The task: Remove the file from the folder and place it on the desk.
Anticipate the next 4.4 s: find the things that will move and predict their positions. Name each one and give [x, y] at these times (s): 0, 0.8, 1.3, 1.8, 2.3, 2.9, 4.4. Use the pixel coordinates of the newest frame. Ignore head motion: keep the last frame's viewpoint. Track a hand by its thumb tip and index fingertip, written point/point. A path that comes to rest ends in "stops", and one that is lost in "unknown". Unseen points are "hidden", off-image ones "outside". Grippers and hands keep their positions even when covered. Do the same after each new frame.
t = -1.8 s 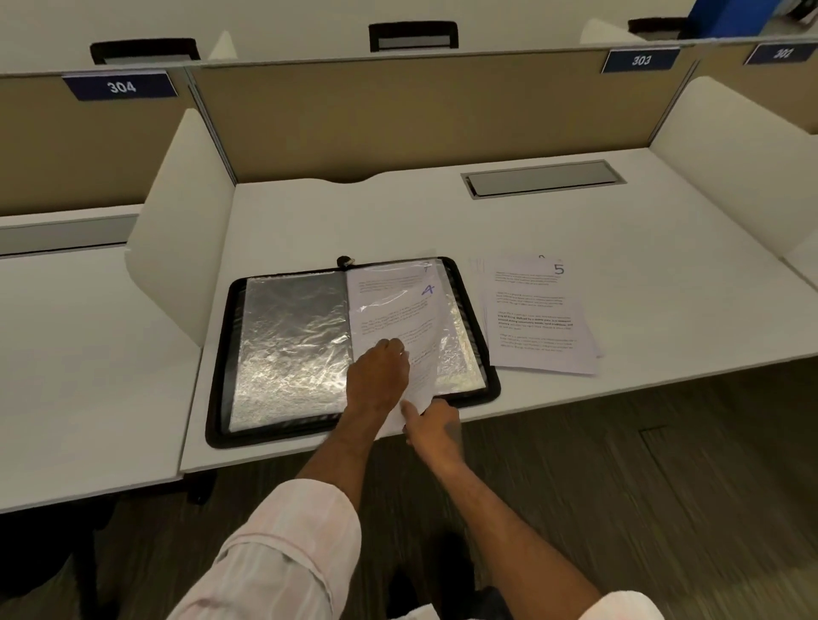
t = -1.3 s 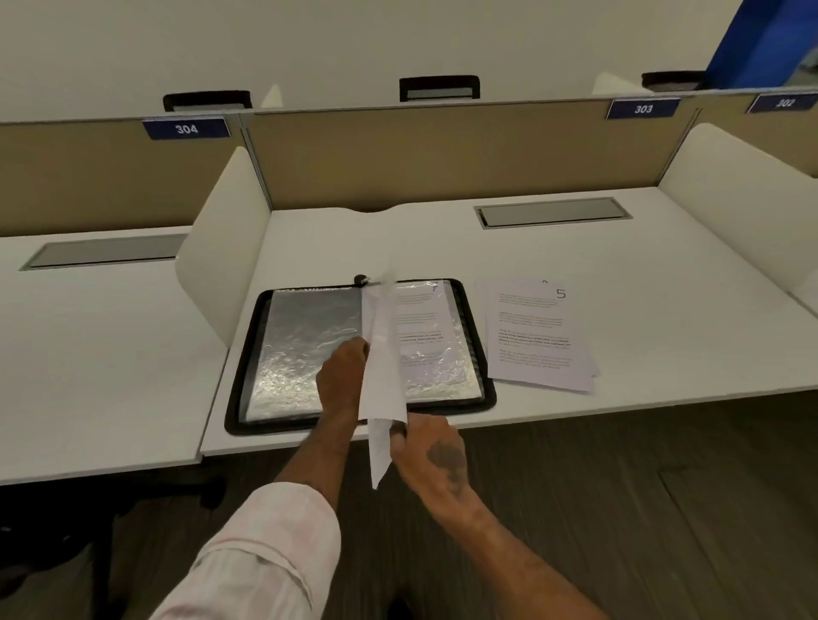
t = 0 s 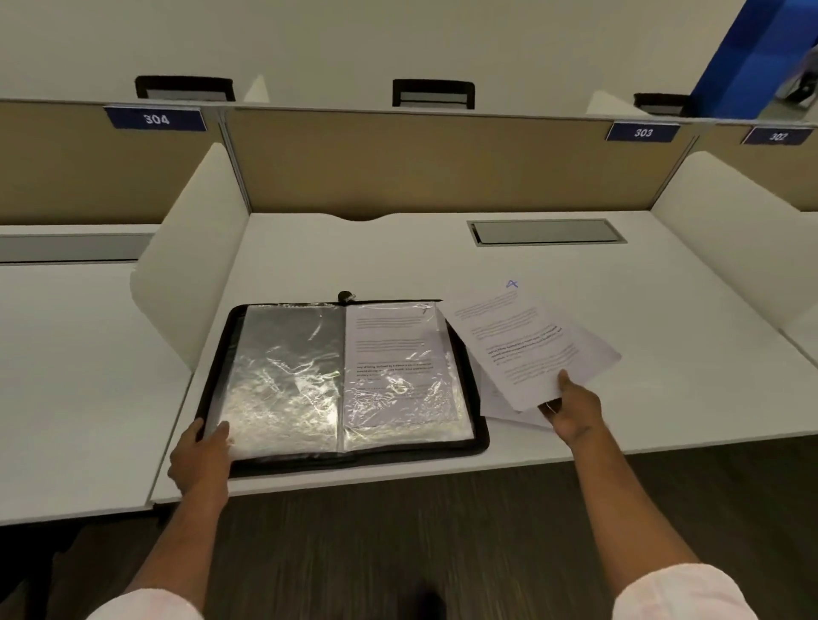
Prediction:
printed sheet marked 4: [527, 343] [535, 365] stops
printed sheet marked 7: [397, 364] [397, 364] [397, 364] [397, 364] [397, 364] [398, 390] [421, 479]
clear plastic sleeves: [284, 380] [285, 376] [285, 376] [285, 376] [285, 376] [285, 376] [387, 348]
left hand: [227, 421]/[203, 417] [292, 414]/[280, 392] [394, 447]/[387, 405] [380, 424]/[382, 411] [382, 426]/[385, 398] [386, 433]/[384, 406] [405, 382]/[394, 358]
right hand: [557, 371]/[551, 375] [494, 399]/[490, 416] [408, 455]/[409, 418] [413, 464]/[424, 418] [367, 451]/[387, 409] [405, 464]/[407, 470] [473, 479]/[479, 495]

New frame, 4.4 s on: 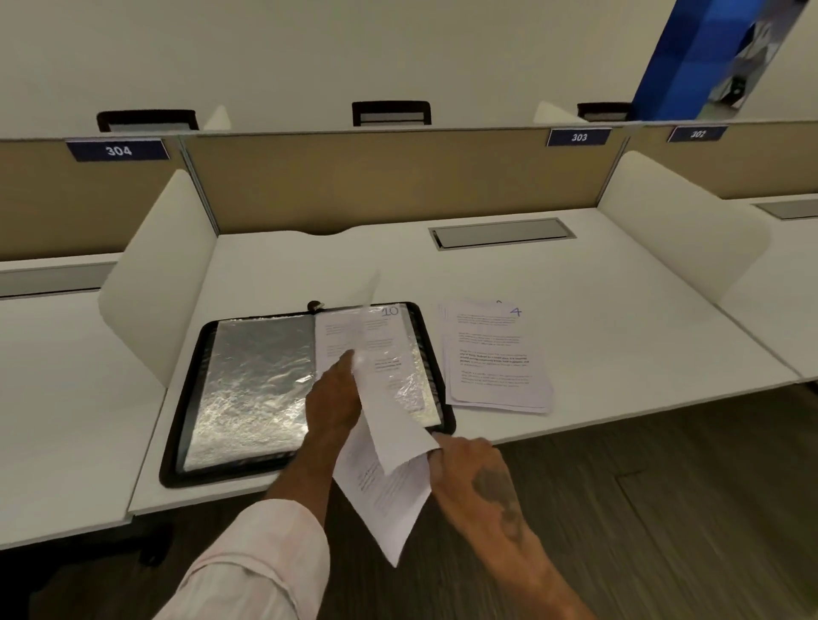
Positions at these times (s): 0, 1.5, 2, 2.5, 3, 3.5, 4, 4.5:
printed sheet marked 7: [383, 458] [495, 350] stops
printed sheet marked 10: [373, 350] [373, 350] [373, 350] [373, 350] [373, 350] [373, 350] [373, 350] [364, 379]
clear plastic sleeves: [350, 345] [255, 385] stops
left hand: [367, 373]/[356, 353] [198, 457]/[187, 446] [285, 410]/[273, 387] [371, 431]/[361, 397] [361, 425]/[358, 400] [345, 421]/[353, 390] [350, 424]/[353, 396] [354, 425]/[356, 400]
right hand: [428, 449]/[433, 462] [530, 375]/[520, 395] [395, 420]/[398, 416] [383, 427]/[391, 413] [398, 424]/[395, 420] [375, 431]/[375, 425] [349, 446]/[363, 410] [367, 455]/[378, 457]

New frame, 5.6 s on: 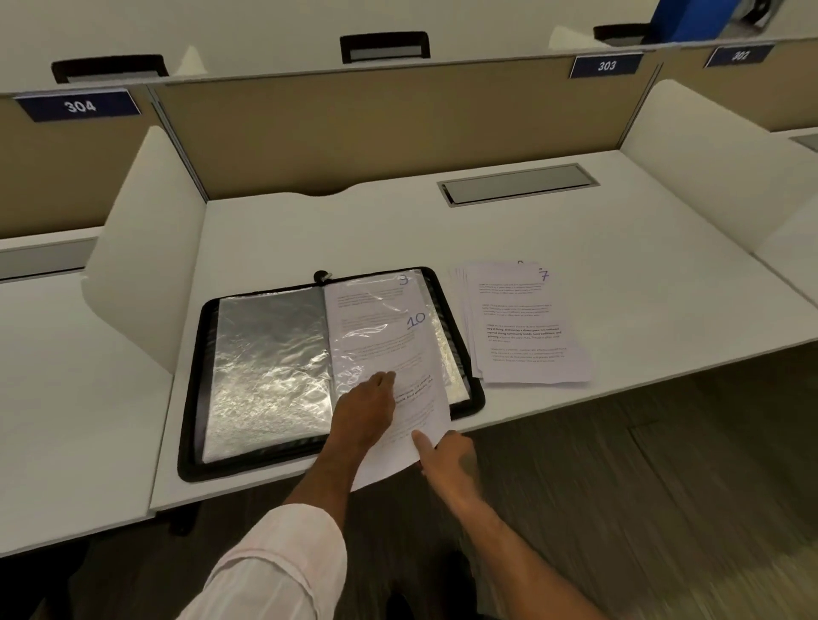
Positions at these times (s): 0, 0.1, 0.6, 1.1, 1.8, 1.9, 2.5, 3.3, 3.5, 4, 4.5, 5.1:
printed sheet marked 10: [392, 392] [394, 406] [420, 456] [493, 350] [526, 310] [525, 310] [524, 318] stops
printed sheet marked 9: [372, 291] [372, 291] [372, 291] [372, 291] [372, 291] [372, 291] [372, 291] [372, 291] [372, 291] [372, 291] [389, 357] [390, 360]
clear plastic sleeves: [383, 352] [381, 350] [367, 337] [300, 364] [269, 365] stops
left hand: [392, 392]/[389, 371] [394, 389]/[389, 377] [365, 358]/[363, 379] [267, 378]/[278, 392] [227, 424]/[225, 415] [226, 429]/[232, 429] [259, 409]/[249, 383] [391, 405]/[378, 381] [377, 408]/[376, 394] [366, 432]/[367, 398] [370, 426]/[372, 391] [371, 406]/[369, 384]
right hand: [414, 435]/[418, 443] [417, 447]/[420, 462] [473, 458]/[466, 451] [584, 305]/[573, 325] [555, 340]/[552, 343] [550, 342]/[550, 345] [469, 377]/[480, 367] [424, 447]/[421, 398] [421, 423]/[422, 384] [373, 424]/[394, 389] [388, 456]/[402, 430] [414, 412]/[419, 412]

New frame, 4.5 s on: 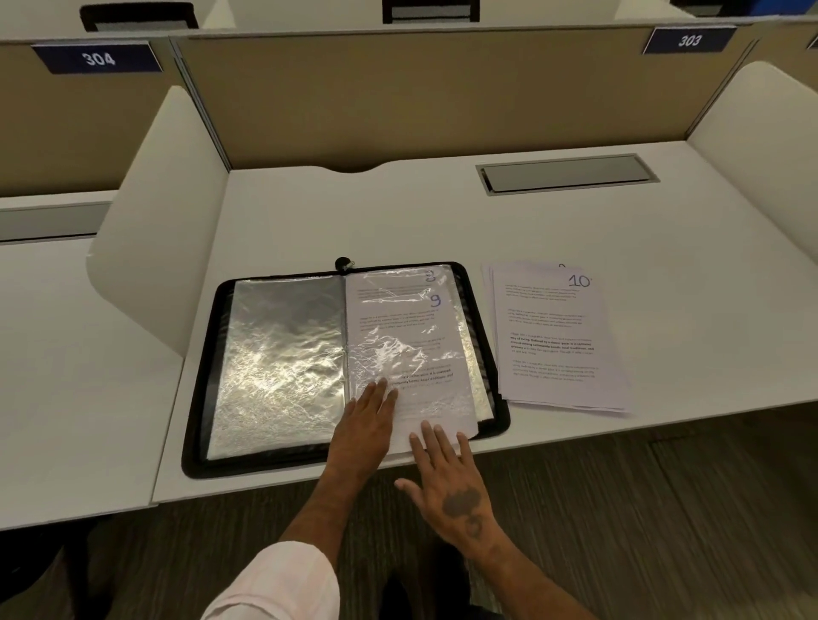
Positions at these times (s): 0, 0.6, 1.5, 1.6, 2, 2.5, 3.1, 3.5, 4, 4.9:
printed sheet marked 9: [409, 366] [412, 370] [395, 438] [386, 461] [396, 531] [463, 424] [569, 294] [565, 325] [569, 347] [569, 347]
clear plastic sleeves: [281, 363] [281, 363] [391, 357] [383, 355] [331, 348] [277, 358] [280, 367] stops
left hand: [383, 435]/[388, 398] [386, 416]/[386, 390] [395, 380]/[392, 371] [383, 380]/[382, 367] [313, 387]/[302, 360] [250, 410]/[237, 390] [216, 438]/[215, 425] [220, 430]/[212, 431] [231, 414]/[219, 400] [387, 405]/[382, 407]
right hand: [401, 476]/[417, 445] [433, 432]/[437, 430] [410, 479]/[414, 484] [401, 494]/[409, 497] [437, 516]/[449, 528] [529, 349]/[524, 371] [588, 340]/[587, 339] [577, 363]/[578, 369] [483, 379]/[480, 398] [425, 423]/[436, 388]

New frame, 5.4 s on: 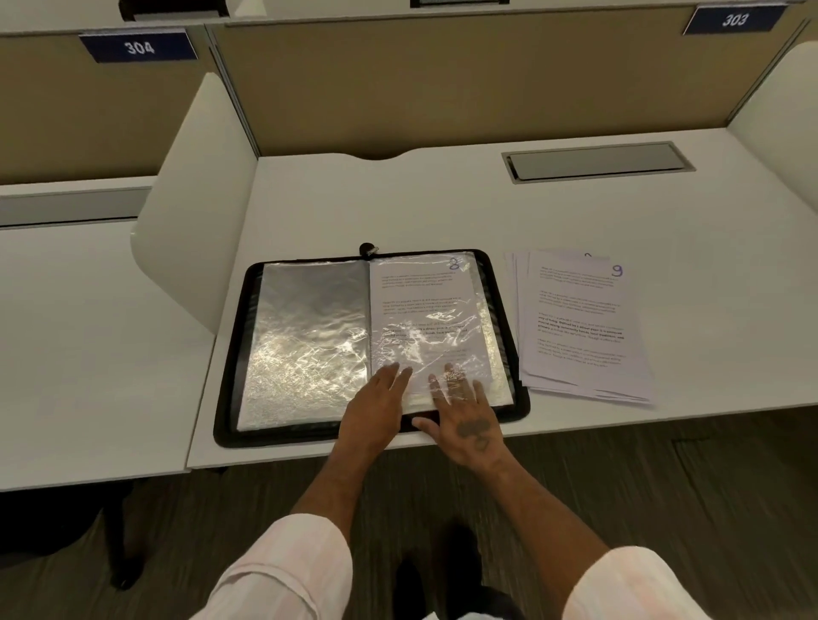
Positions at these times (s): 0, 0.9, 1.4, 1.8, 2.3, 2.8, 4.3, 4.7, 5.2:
printed sheet marked 8: [428, 321] [434, 359] [420, 375] [379, 419] [413, 495] [530, 249] [577, 322] stops
clear plastic sleeves: [309, 343] [427, 341] [416, 340] [372, 325] [316, 341] [306, 348] [331, 340] [430, 329] [420, 335]
left hand: [398, 402]/[405, 366] [409, 382]/[408, 370] [409, 371]/[400, 376] [363, 361]/[356, 368] [272, 378]/[287, 390] [245, 411]/[249, 407] [329, 359]/[312, 344] [477, 401]/[474, 365] [358, 373]/[320, 348]
right hand: [416, 417]/[434, 373] [453, 411]/[458, 416] [436, 410]/[440, 432] [385, 456]/[405, 448] [463, 424]/[482, 444] [614, 284]/[606, 287] [426, 371]/[441, 365] [458, 320]/[467, 331] [451, 362]/[476, 331]

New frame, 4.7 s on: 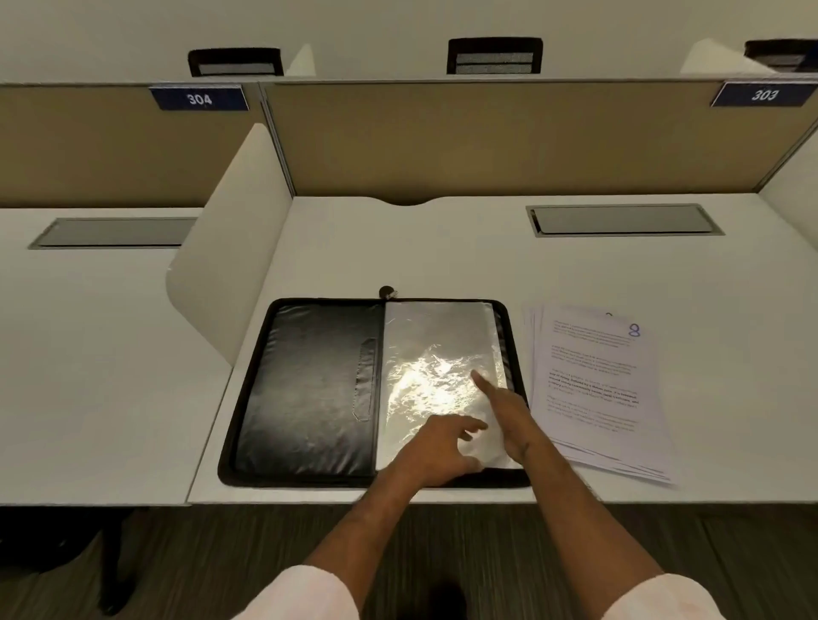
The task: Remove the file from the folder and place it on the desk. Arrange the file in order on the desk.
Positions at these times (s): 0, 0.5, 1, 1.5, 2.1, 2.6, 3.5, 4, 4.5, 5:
printed sheet marked 8: [597, 386] [597, 386] [597, 386] [597, 386] [604, 374] [600, 382] [696, 349] [706, 341] [712, 344] [716, 344]
stack of printed sheets: [596, 389] [596, 389] [596, 389] [596, 389] [603, 377] [600, 386] [693, 355] [703, 347] [709, 350] [713, 349]
printed sheet marked 3: hidden hidden hidden hidden hidden hidden [568, 352] [582, 285] stops
left hand: [484, 465]/[484, 425] [366, 420]/[331, 390] [339, 433]/[310, 400] [483, 375]/[464, 345] [594, 374]/[537, 356] [554, 354]/[560, 362] [541, 334]/[527, 338] [626, 334]/[626, 340] [571, 351]/[563, 373] [642, 346]/[642, 352]
right hand: [470, 376]/[480, 385] [460, 418]/[489, 386] [437, 430]/[469, 393] [583, 390]/[608, 379] [616, 371]/[641, 362] [618, 374]/[628, 371] [724, 344]/[720, 336] [729, 338]/[714, 334] [739, 337]/[710, 336] [738, 341]/[717, 338]

